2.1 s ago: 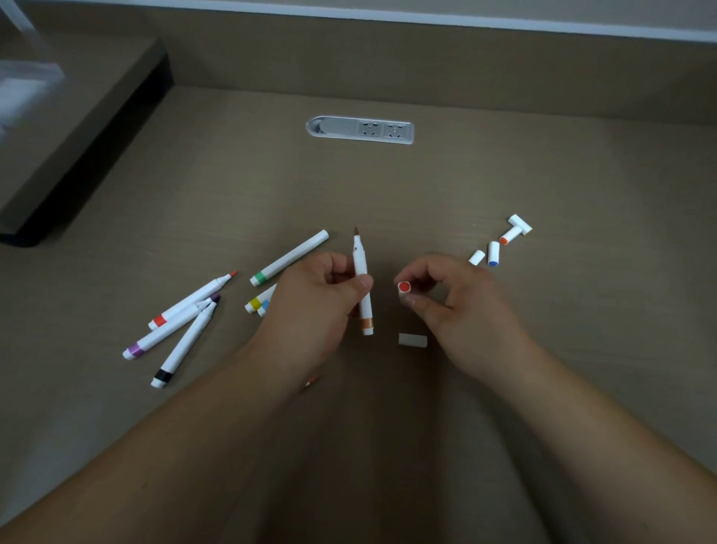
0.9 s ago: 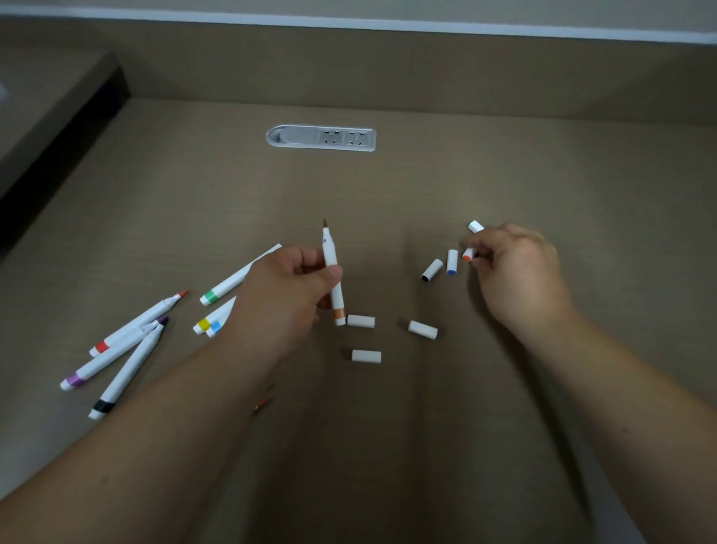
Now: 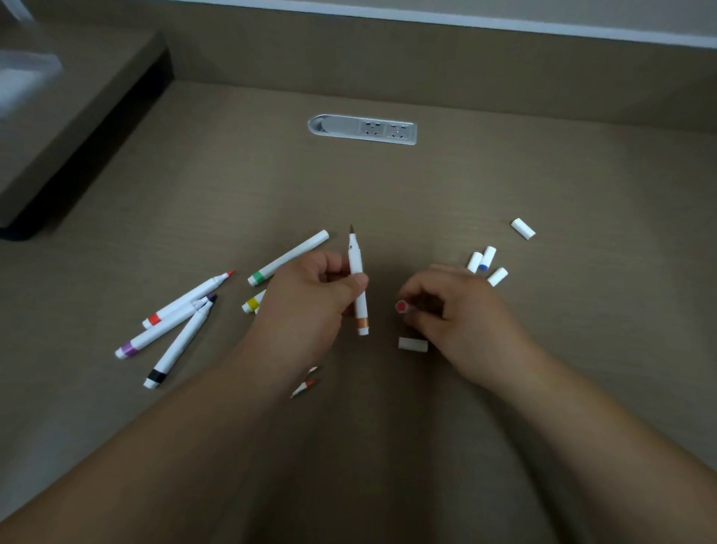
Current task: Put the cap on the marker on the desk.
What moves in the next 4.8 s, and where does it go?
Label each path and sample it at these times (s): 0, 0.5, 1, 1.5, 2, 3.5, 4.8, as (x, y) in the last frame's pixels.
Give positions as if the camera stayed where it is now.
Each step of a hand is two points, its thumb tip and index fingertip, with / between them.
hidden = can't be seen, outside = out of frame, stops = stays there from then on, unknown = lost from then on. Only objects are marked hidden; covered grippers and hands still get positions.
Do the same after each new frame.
white marker with brown band: (358, 284) (370, 287) (399, 292) (430, 297) (428, 298) (434, 329) (292, 316)
white cap with red end: (403, 306) (413, 307) (421, 322) stops
white cap with brown end: (523, 229) (523, 229) (523, 229) (523, 229) (523, 226) (457, 269) (331, 285)
left hand: (358, 275)/(363, 268) (369, 277)/(373, 271) (392, 282)/(398, 275) (420, 288)/(423, 279) (417, 287)/(420, 280) (429, 330)/(440, 321) (221, 275)/(222, 271)
right hand: (410, 315)/(402, 310) (416, 315)/(414, 313) (462, 338)/(459, 322) (468, 335)/(470, 332) (536, 253)/(521, 233) (464, 265)/(469, 250) (420, 291)/(412, 292)

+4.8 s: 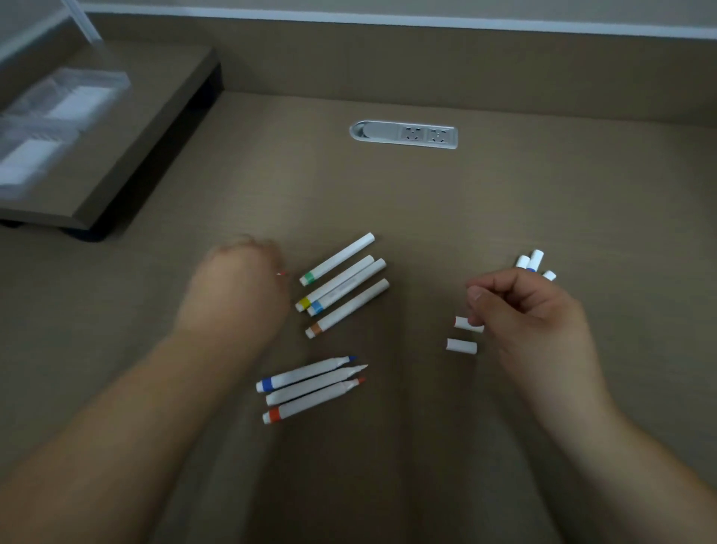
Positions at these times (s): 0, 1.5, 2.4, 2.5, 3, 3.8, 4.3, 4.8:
white marker with red band: hidden (442, 314) (462, 314) (470, 311) (487, 303) (489, 305) (494, 297) (505, 291)
white cap with orange end: (549, 276) (549, 276) (549, 276) (549, 276) (549, 276) (546, 282) (524, 331) (539, 328)
white cap with purple end: (462, 347) (475, 347) (478, 370) stops
left hand: (278, 274)/(277, 270) (430, 296)/(446, 287) (450, 304)/(452, 292) (454, 299)/(461, 289) (471, 291)/(481, 283) (473, 292)/(482, 284) (479, 287)/(486, 277) (485, 279)/(496, 271)
right hand: (475, 292)/(468, 293) (475, 357)/(478, 351) (513, 345)/(506, 323) (513, 340)/(507, 330) (511, 342)/(495, 334) (551, 298)/(549, 298) (506, 336)/(505, 323) (515, 341)/(540, 327)

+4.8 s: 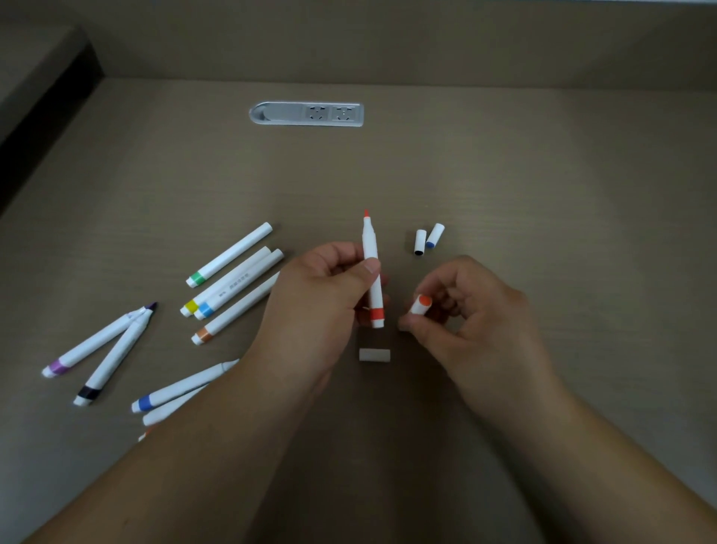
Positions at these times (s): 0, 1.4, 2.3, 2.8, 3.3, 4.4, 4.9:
white marker with red band: (373, 271) (366, 270) (334, 263) (316, 266) (333, 270) (338, 273) (356, 307)
white cap with red end: (373, 308) (373, 308) (373, 308) (373, 308) (381, 295) (377, 310) (406, 252)
white cap with black end: (420, 242) (420, 242) (398, 267) (395, 268) stops
left hand: (370, 260)/(378, 251) (364, 260)/(372, 250) (332, 251)/(338, 245) (317, 252)/(321, 248) (331, 258)/(337, 252) (337, 261)/(343, 253) (363, 298)/(370, 292)
right hand: (400, 322)/(417, 305) (444, 248)/(431, 236) (408, 267)/(401, 263) (374, 321)/(379, 311) (374, 305)/(371, 295) (372, 319)/(370, 315) (401, 259)/(408, 242)

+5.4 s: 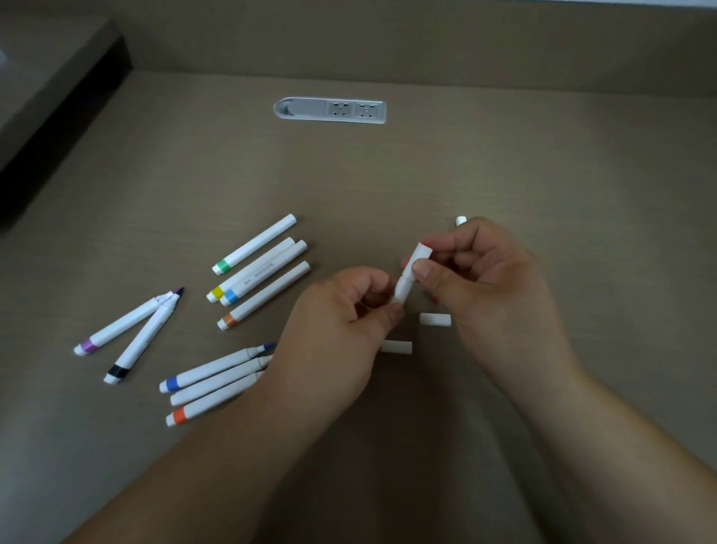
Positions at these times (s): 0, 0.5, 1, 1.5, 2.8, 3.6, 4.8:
white marker with red band: (398, 301) (388, 303) (372, 286) (356, 293) stops
white marker with black band: (143, 338) (143, 338) (143, 338) (143, 338) (342, 283) (383, 293) (366, 281)
white cap with red end: (419, 257) (402, 262) (383, 268) hidden (381, 262) stops
plain white cap: (435, 320) (435, 320) (435, 320) (435, 320) (435, 320) (435, 320) (417, 324)
white cap with purple end: (397, 347) (397, 347) (397, 347) (397, 347) (394, 347) (421, 350) (411, 365)
left hand: (401, 302)/(410, 297) (388, 303)/(393, 298) (373, 300)/(355, 295) (259, 278)/(248, 264) (348, 297)/(348, 284) (389, 309)/(389, 289) (372, 297)/(373, 282)
right hand: (412, 263)/(425, 251) (414, 267)/(419, 246) (429, 274)/(432, 264) (365, 270)/(360, 268) (406, 345)/(401, 328) (421, 357)/(423, 354) (426, 331)/(419, 326)

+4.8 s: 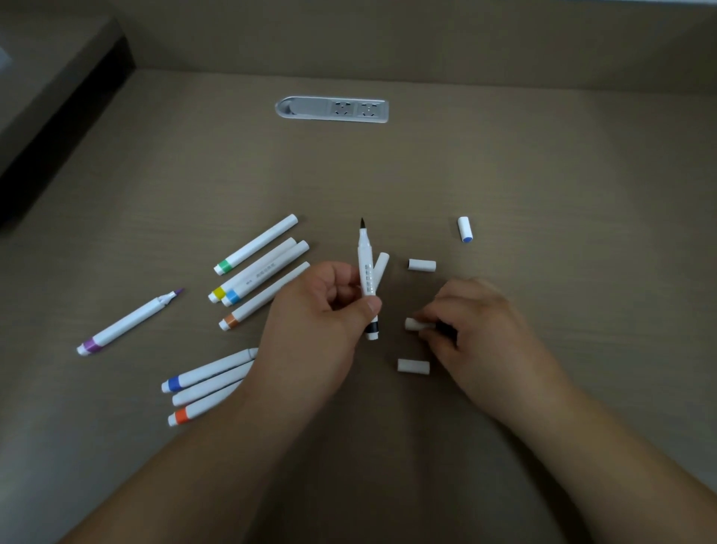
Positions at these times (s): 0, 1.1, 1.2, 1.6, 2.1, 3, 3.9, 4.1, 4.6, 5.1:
white marker with black band: (367, 282) (373, 259) (371, 261) (367, 260) (364, 254) (374, 302) (275, 305) stops
white marker with purple band: (129, 322) (129, 322) (129, 322) (129, 322) (129, 322) (129, 322) (129, 322) (146, 308) (224, 283) (362, 282)
white cap with black end: (421, 265) (421, 265) (421, 265) (418, 264) (403, 290) (395, 251) (331, 278) stops
left hand: (374, 298)/(375, 282) (384, 273)/(383, 258) (381, 276)/(378, 261) (378, 275)/(377, 260) (377, 270)/(377, 256) (380, 327)/(383, 313) (225, 294)/(231, 279) (139, 317)/(142, 292) (216, 293)/(223, 289) (359, 292)/(365, 294)
right hand: (428, 331)/(421, 326) (418, 297)/(405, 289) (427, 293)/(410, 284) (423, 256)/(418, 240) (399, 295)/(396, 289) (386, 259)/(398, 250) (379, 270)/(380, 253) (363, 277)/(360, 263) (381, 277)/(372, 274) (409, 377)/(401, 358)

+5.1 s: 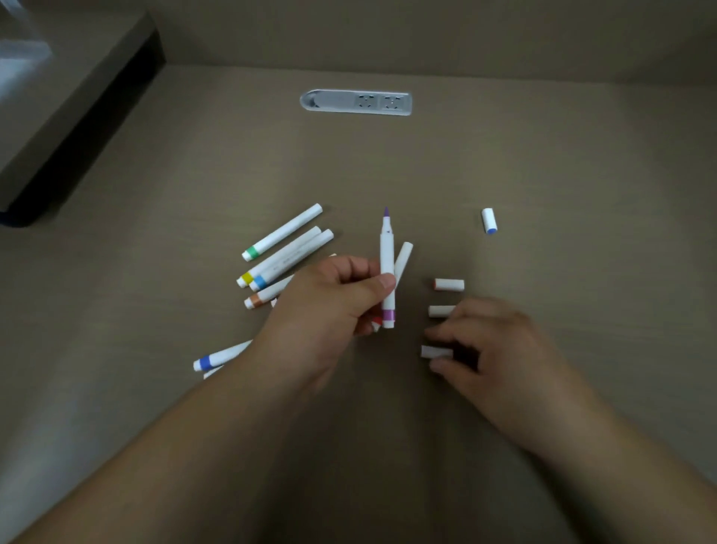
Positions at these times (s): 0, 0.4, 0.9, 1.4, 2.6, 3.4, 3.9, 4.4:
white marker with purple band: (388, 269) (408, 275) (418, 313) (412, 321) (211, 308) (193, 312) stops
white marker with dark blue band: (226, 354) (226, 354) (226, 354) (226, 354) (226, 354) (288, 290) (400, 293) (399, 298)
plain white cap: (441, 311) (441, 311) (441, 311) (441, 311) hidden (444, 312) (444, 327) (448, 340)
white cap with purple end: (437, 352) (447, 316) (486, 246) (441, 271) (237, 295) (242, 295) stops
left hand: (385, 279)/(391, 280) (410, 283)/(414, 282) (423, 321)/(427, 316) (414, 333)/(419, 326) (188, 315)/(195, 306) (287, 294)/(288, 296) (395, 280)/(401, 279) (393, 283)/(399, 284)
right hand: (433, 364)/(425, 345) (447, 327)/(448, 321) (482, 250)/(498, 229) (436, 272)/(447, 264) (354, 298)/(345, 294) (447, 316)/(434, 304) (441, 337)/(442, 333) (452, 305)/(442, 284)

